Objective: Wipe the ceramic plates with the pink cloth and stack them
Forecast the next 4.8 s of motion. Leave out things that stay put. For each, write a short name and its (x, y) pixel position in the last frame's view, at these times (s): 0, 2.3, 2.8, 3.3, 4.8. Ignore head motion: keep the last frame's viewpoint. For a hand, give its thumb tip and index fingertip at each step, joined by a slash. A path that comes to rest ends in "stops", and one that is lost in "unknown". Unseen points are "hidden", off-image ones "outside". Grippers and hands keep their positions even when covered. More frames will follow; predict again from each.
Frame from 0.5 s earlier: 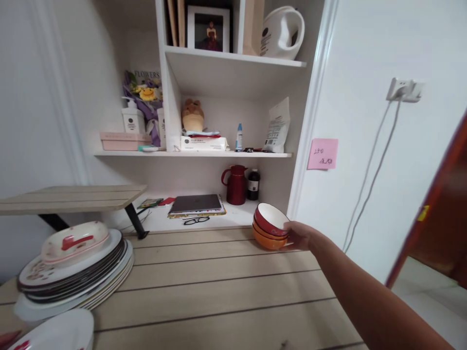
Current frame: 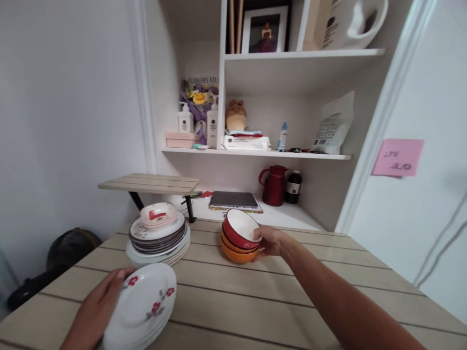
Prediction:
stack of red and orange bowls: (242, 236) (204, 245) stops
left hand: (125, 271)/(132, 272) (139, 297)/(129, 281) (198, 303)/(215, 279) (222, 282)/(231, 315) (218, 280)/(233, 318)

